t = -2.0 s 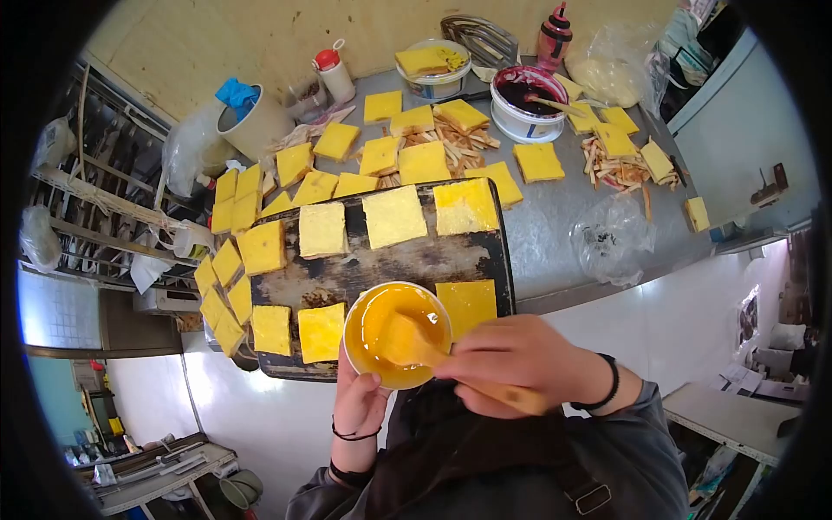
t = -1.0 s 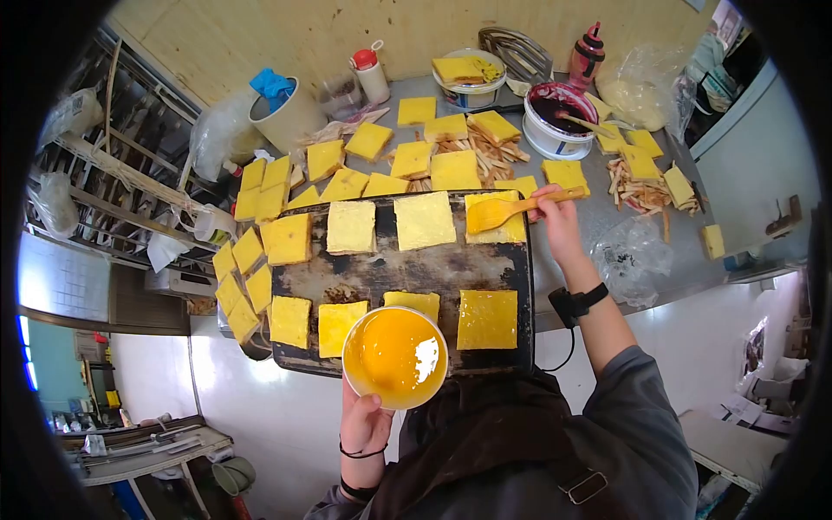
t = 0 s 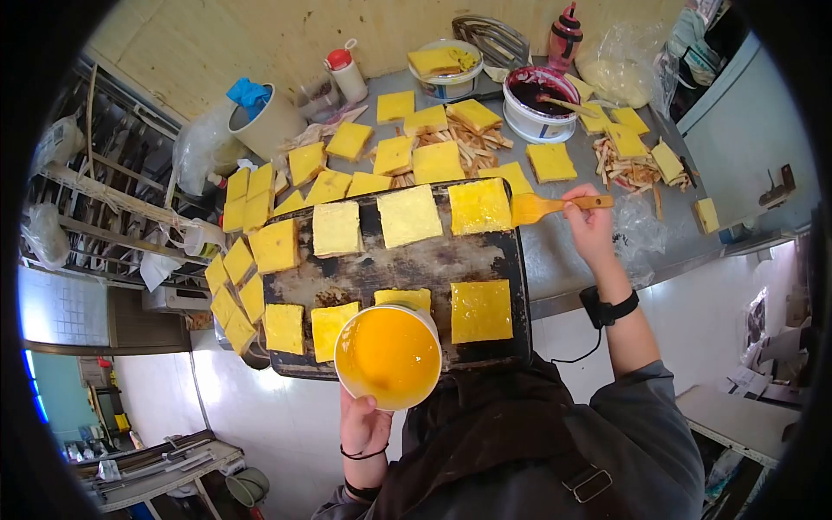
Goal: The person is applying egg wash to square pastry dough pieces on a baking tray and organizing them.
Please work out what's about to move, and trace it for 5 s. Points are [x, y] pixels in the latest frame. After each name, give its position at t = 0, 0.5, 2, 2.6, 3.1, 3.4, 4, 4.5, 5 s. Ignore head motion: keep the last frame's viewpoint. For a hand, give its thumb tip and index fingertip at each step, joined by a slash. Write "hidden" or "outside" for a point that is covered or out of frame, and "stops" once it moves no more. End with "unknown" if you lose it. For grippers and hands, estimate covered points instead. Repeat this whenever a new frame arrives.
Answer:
paper bowl of egg wash: [387, 357] [390, 356] hidden [411, 361] [435, 371] [453, 374] [469, 364] [468, 371] [466, 377]
wooden pastry brush: [556, 205] [576, 215] [548, 212] [525, 160] [538, 144] [545, 159] [565, 205] [572, 248] [520, 251]
right hand: [564, 205]/[563, 199] [578, 218]/[576, 214] [562, 209]/[559, 203] [538, 141]/[535, 145] [544, 124]/[541, 129] [558, 141]/[553, 143] [572, 213]/[568, 208] [578, 259]/[578, 253] [530, 268]/[526, 259]

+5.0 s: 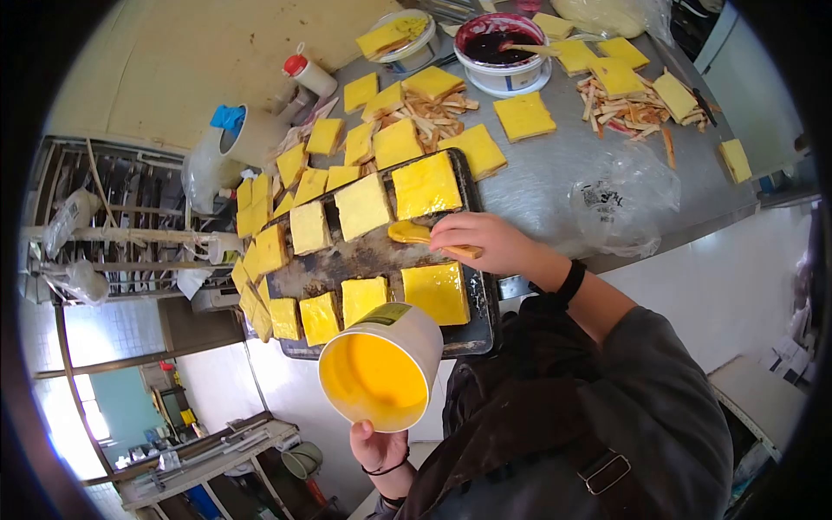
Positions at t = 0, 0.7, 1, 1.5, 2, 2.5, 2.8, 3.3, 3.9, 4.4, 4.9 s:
paper bowl of egg wash: [380, 369] [331, 382] [315, 388] [303, 384] [298, 384] [290, 388] [293, 388] [294, 384] [297, 382] stops
wooden pastry brush: [432, 239] [408, 260] [398, 268] [418, 268] [446, 244] [342, 243] [336, 207] [326, 203] [251, 415] [261, 404] [323, 208]
left hand: [365, 424]/[360, 376] [320, 424]/[322, 387] [303, 425]/[309, 389] [291, 420]/[294, 380] [287, 419]/[292, 379] [281, 419]/[289, 387] [284, 420]/[293, 391] [282, 414]/[295, 386] [297, 413]/[289, 372] [301, 408]/[295, 363] [302, 406]/[297, 363]
right hand: [449, 255]/[438, 248] [432, 282]/[419, 278] [431, 292]/[413, 287] [452, 302]/[438, 295] [481, 278]/[460, 273] [341, 236]/[340, 230] [320, 198]/[323, 190] [312, 195]/[310, 187] [254, 435]/[240, 422] [262, 427]/[260, 413] [294, 203]/[279, 165]

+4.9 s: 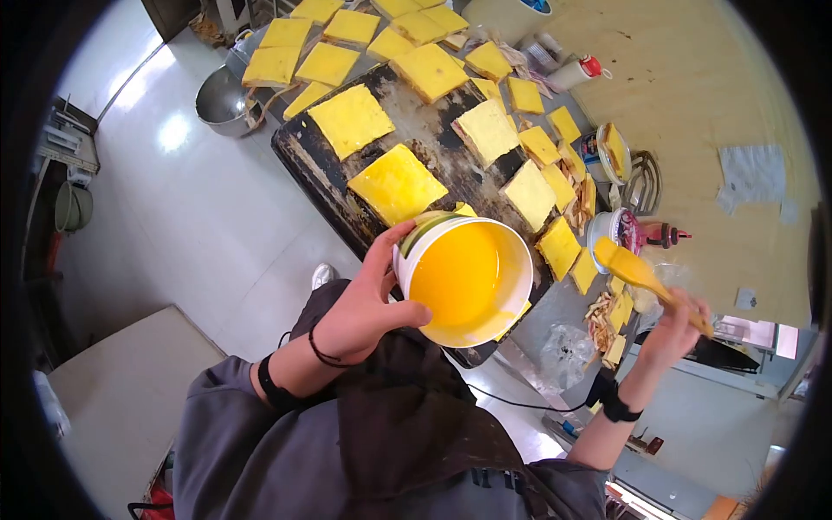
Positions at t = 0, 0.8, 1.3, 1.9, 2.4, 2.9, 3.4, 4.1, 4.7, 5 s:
paper bowl of egg wash: [464, 279] [407, 262] [424, 249] [438, 261] [449, 271] [417, 287] [396, 297] [455, 312] [494, 361] [500, 356]
wooden pastry brush: [653, 285] [568, 181] [570, 187] [605, 217] [603, 223] [589, 225] [550, 275] [584, 326] [615, 245] [618, 261]
left hand: [425, 314]/[413, 229] [386, 308]/[345, 226] [408, 285]/[360, 217] unknown
right hand: [682, 306]/[696, 297] [568, 157]/[570, 148] [567, 160]/[567, 151] [620, 221]/[616, 215] [619, 238]/[615, 233] [607, 249]/[600, 244] [577, 302]/[565, 300] [596, 359]/[593, 356] [630, 253]/[630, 253] [632, 272]/[632, 271]

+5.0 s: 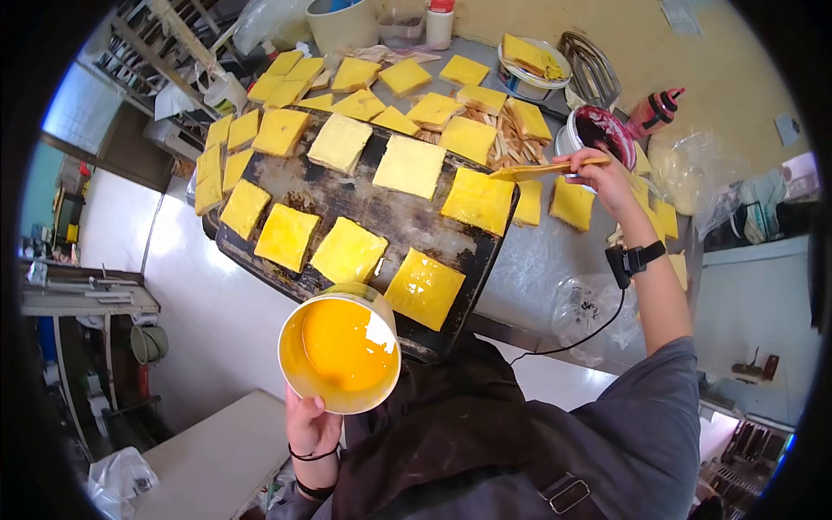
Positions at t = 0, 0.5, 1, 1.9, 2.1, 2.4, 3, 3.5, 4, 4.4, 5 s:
paper bowl of egg wash: [339, 350] [342, 327] [291, 309] [219, 261] [227, 247] [222, 218] [172, 168] [156, 168] [161, 161] [168, 154] [173, 152]
wooden pastry brush: [549, 168] [542, 221] [442, 324] [192, 280] [200, 255] [254, 207] [218, 108] [263, 94] [268, 93] [235, 157] [228, 143]
left hand: [319, 399]/[309, 350] [310, 374]/[315, 328] [260, 346]/[270, 289] [197, 293]/[210, 236] [204, 278]/[216, 223] [190, 242]/[220, 198] [149, 180]/[179, 156] [138, 180]/[159, 164] [141, 171]/[165, 157] [148, 162]/[171, 149] [152, 158]/[178, 147]
right hand: [580, 169]/[575, 168] [555, 252]/[551, 247] [478, 409]/[482, 403] [187, 297]/[192, 274] [194, 274]/[206, 250] [260, 217]/[282, 200] [204, 103]/[220, 93] [263, 90]/[270, 85] [266, 96]/[272, 88] [232, 174]/[226, 164] [221, 167]/[217, 149]

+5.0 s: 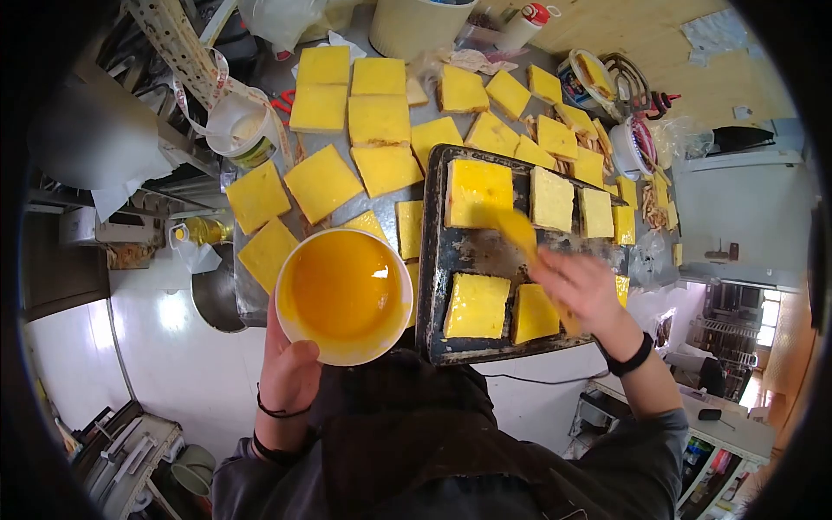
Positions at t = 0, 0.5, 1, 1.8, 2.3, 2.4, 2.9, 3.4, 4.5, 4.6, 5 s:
paper bowl of egg wash: [345, 296] [336, 303] [334, 306] [333, 317] [325, 307] [321, 306] [320, 297] [305, 296] [275, 345] stops
wooden pastry brush: [530, 253] [503, 235] [490, 239] [516, 199] [508, 220] [540, 220] [520, 172] [513, 144] [440, 209] [431, 209] [443, 245]
left hand: [314, 345]/[302, 274] [307, 354]/[296, 281] [305, 358]/[293, 286] [304, 368]/[292, 290] [294, 357]/[286, 283] [292, 357]/[284, 281] [287, 343]/[283, 275] [277, 343]/[273, 275] [258, 395]/[246, 327] [259, 397]/[247, 328] unknown
right hand: [551, 291]/[537, 271] [523, 266]/[509, 247] [507, 268]/[490, 248] [532, 200]/[531, 190] [522, 220]/[521, 212] [549, 221]/[548, 213] [531, 171]/[530, 161] [517, 152]/[510, 145] [469, 218]/[454, 214] [462, 226]/[450, 221] [469, 258]/[455, 252]

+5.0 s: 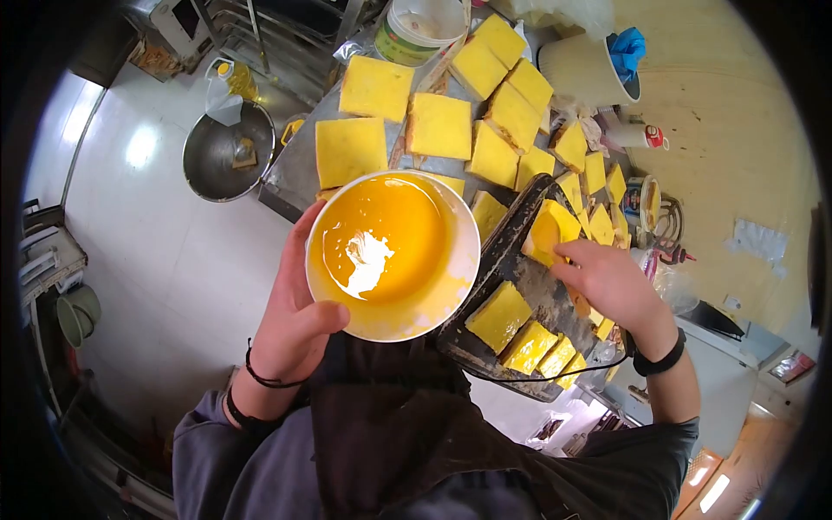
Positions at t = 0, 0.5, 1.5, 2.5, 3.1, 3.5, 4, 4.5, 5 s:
paper bowl of egg wash: [389, 255] [384, 259] [384, 258] [397, 253] [413, 252] [413, 260] [392, 263] [418, 292] [431, 298]
wooden pastry brush: [562, 260] [557, 225] [601, 174] [612, 204] [619, 210] [603, 188] [618, 314] [556, 332] [556, 318]
right hand: [577, 282]/[566, 271] [563, 228]/[564, 220] [608, 158]/[610, 170] [623, 183]/[623, 195] [634, 194]/[628, 208] [621, 167]/[618, 181] [619, 346]/[628, 339] [557, 353]/[557, 342] [555, 346]/[555, 334]

